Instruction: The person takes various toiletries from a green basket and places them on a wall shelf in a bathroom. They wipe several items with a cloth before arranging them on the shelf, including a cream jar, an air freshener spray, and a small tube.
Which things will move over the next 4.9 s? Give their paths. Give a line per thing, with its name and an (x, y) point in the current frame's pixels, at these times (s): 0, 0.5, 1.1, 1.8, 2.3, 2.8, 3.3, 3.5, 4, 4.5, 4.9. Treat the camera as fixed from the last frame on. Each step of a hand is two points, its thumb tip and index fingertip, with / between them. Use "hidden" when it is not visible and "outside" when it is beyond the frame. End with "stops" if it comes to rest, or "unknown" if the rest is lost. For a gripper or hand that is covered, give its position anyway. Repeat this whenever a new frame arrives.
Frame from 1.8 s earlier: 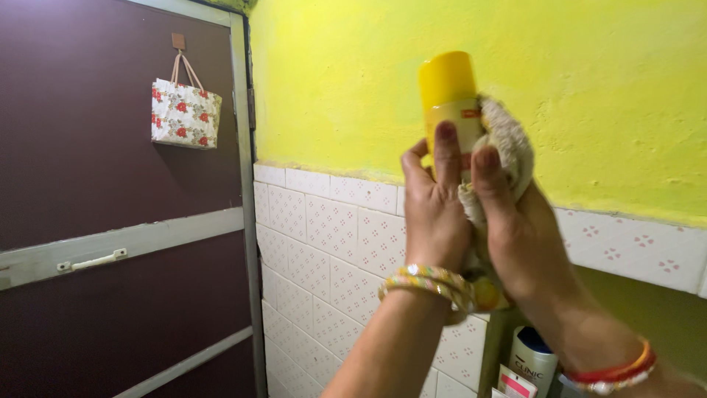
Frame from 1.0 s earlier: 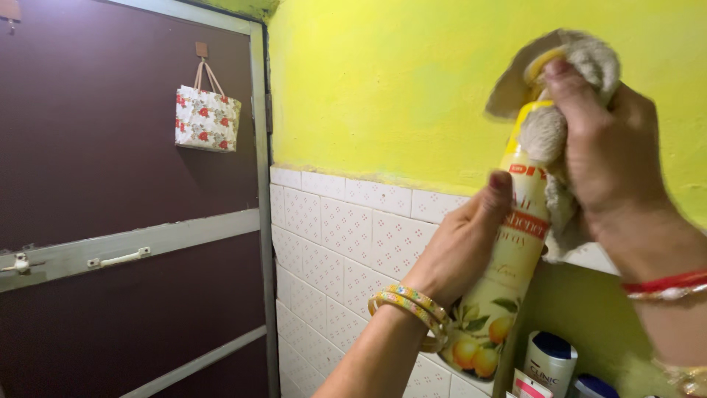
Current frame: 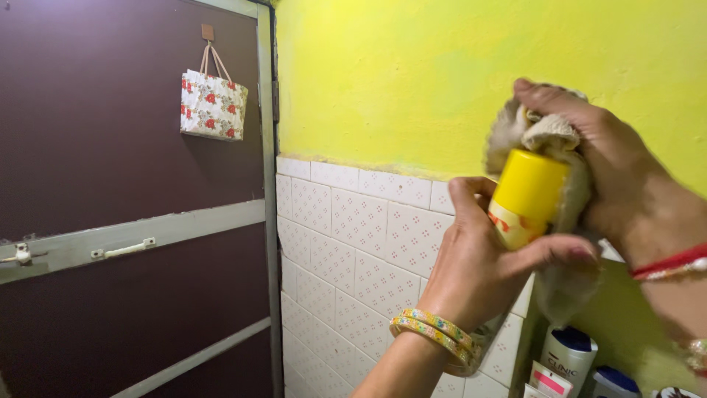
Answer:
yellow air freshener spray can: (510, 232) (451, 179) (478, 131) (506, 121) (533, 114) (567, 130) (582, 211) (582, 227) (593, 275) (573, 250) (502, 176)
beige wiping cloth: (547, 144) (490, 190) (500, 236) (563, 187) (606, 194) (606, 242) (613, 160) (628, 152) (613, 200) (609, 168) (537, 237)
left hand: (592, 249)/(488, 198) (453, 106)/(425, 116) (506, 92)/(458, 97) (551, 126)/(467, 105) (588, 143)/(503, 121) (608, 164)/(542, 128) (645, 258)/(521, 142) (644, 255)/(533, 156) (682, 317)/(582, 267) (606, 198)/(537, 199) (470, 87)/(503, 127)
right hand: (517, 78)/(510, 108) (507, 144)/(471, 157) (510, 167)/(465, 166) (574, 152)/(527, 143) (638, 144)/(584, 132) (596, 155)/(559, 158) (677, 48)/(610, 54) outside/(656, 32) (579, 152)/(561, 140) (630, 124)/(577, 125) (557, 198)/(523, 165)

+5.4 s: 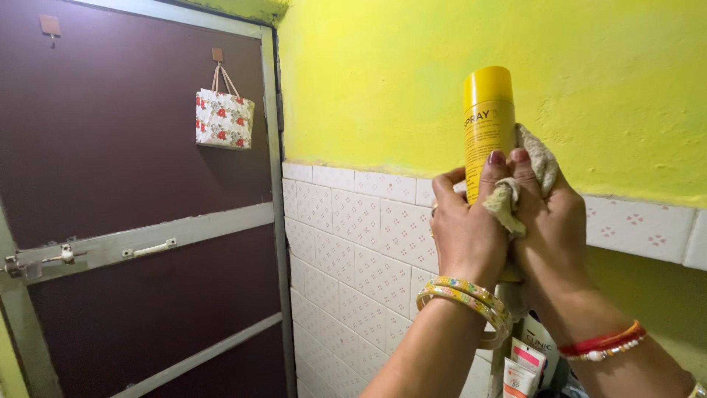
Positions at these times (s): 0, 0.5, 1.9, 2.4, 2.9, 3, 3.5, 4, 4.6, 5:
yellow air freshener spray can: (490, 177) (499, 168) (518, 210) (506, 220) (505, 231) (495, 238) (500, 229) (462, 216) (466, 137) (460, 139)
beige wiping cloth: (525, 182) (541, 184) (531, 123) (529, 123) (510, 150) (518, 151) (523, 134) (485, 194) (504, 210) (506, 205)
left hand: (495, 159)/(466, 179) (474, 149)/(469, 173) (480, 173)/(520, 219) (543, 252)/(514, 198) (537, 259)/(495, 204) (537, 261)/(516, 204) (547, 237)/(480, 184) (462, 160)/(447, 165) (500, 138)/(438, 124) (484, 154)/(446, 150)
right hand: (520, 157)/(503, 161) (543, 147)/(531, 156) (540, 89)/(546, 81) (508, 102)/(529, 97) (503, 118)/(506, 119) (501, 129)/(501, 129) (534, 98)/(521, 98) (498, 170)/(467, 172) (510, 168)/(473, 159) (505, 186)/(471, 176)

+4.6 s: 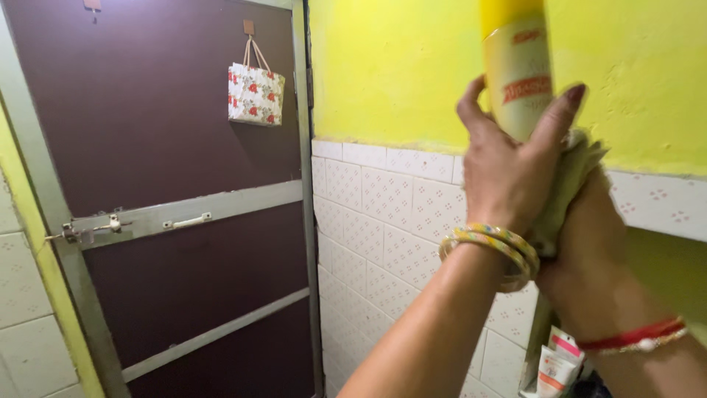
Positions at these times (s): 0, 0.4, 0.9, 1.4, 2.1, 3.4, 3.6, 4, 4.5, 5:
yellow air freshener spray can: (524, 105) (516, 108) (523, 128) (541, 154) (614, 155) hidden hidden (636, 194) (452, 174) (654, 170)
beige wiping cloth: (566, 188) (564, 184) (569, 193) (591, 234) (683, 308) hidden hidden (697, 376) (336, 259) (540, 246)
left hand: (572, 104)/(488, 93) (549, 123)/(496, 122) (565, 149)/(497, 127) (578, 176)/(518, 159) (652, 190)/(580, 163) unknown
right hand: (576, 140)/(529, 132) (565, 162)/(523, 152) (561, 184)/(528, 166) (602, 169)/(589, 176) (690, 190)/(665, 184) unknown

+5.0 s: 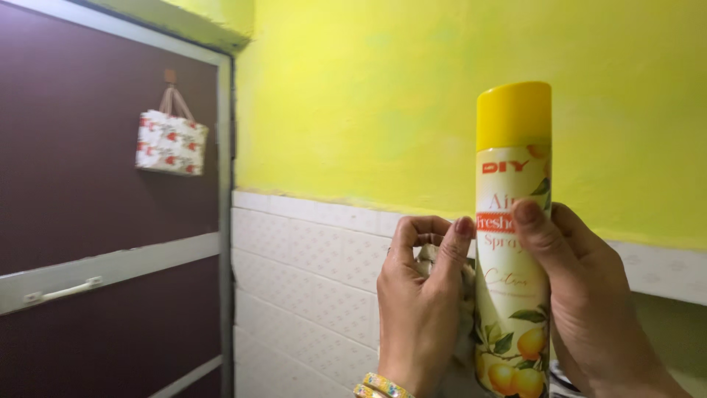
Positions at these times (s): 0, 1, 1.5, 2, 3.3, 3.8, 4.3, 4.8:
yellow air freshener spray can: (514, 243) outside outside outside outside outside outside outside
beige wiping cloth: (458, 298) outside outside outside outside outside outside outside

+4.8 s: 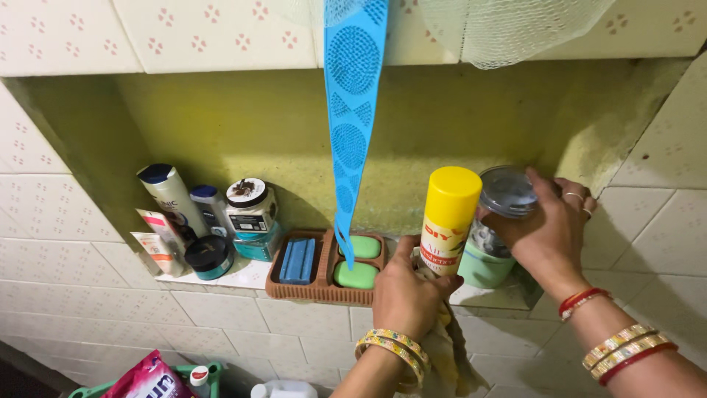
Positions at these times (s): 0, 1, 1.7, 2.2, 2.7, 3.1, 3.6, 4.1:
yellow air freshener spray can: (446, 232) (446, 227) (436, 211) (441, 203) (436, 208) (442, 202) (452, 208) (462, 235)
beige wiping cloth: (444, 354) (454, 334) (454, 311) (452, 304) (444, 302) (446, 299) (468, 327) (459, 372)
clear jar with grey lid: (500, 210) (500, 207) (526, 207) stops
left hand: (458, 282)/(426, 249) (461, 270)/(426, 238) (447, 246)/(417, 222) (449, 243)/(420, 210) (444, 244)/(423, 216) (449, 237)/(409, 201) (467, 261)/(436, 225) (447, 272)/(433, 261)
right hand: (481, 216)/(530, 174) (502, 187)/(519, 159) (436, 194)/(449, 163) (445, 194)/(453, 164) (439, 197)/(446, 168) (442, 194)/(452, 155) (450, 212)/(460, 179) (439, 245)/(439, 215)

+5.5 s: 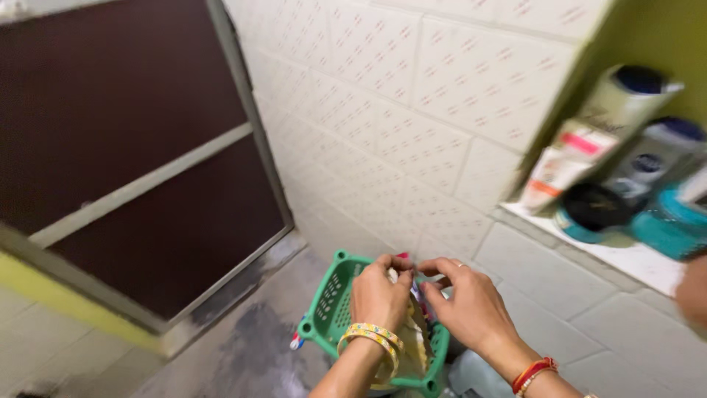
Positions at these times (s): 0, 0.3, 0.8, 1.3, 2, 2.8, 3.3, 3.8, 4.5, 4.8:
beige wiping cloth: (409, 337) (377, 344) (324, 369) (322, 381) (338, 364) (389, 271) (482, 295) outside hidden hidden
small black and green tube: hidden hidden (356, 319) (351, 324) (360, 328) (363, 185) (468, 129) outside hidden hidden
left hand: (407, 271)/(404, 267) (370, 293)/(370, 290) (351, 322)/(351, 322) (347, 332)/(346, 333) (333, 313)/(336, 309) (356, 192)/(351, 193) (492, 125)/(463, 149) outside unknown
right hand: (426, 283)/(422, 268) (383, 309)/(380, 296) (370, 347)/(364, 335) (360, 346)/(353, 332) (362, 338)/(356, 321) (387, 221)/(396, 197) (476, 191)/(478, 159) outside/(676, 205) unknown

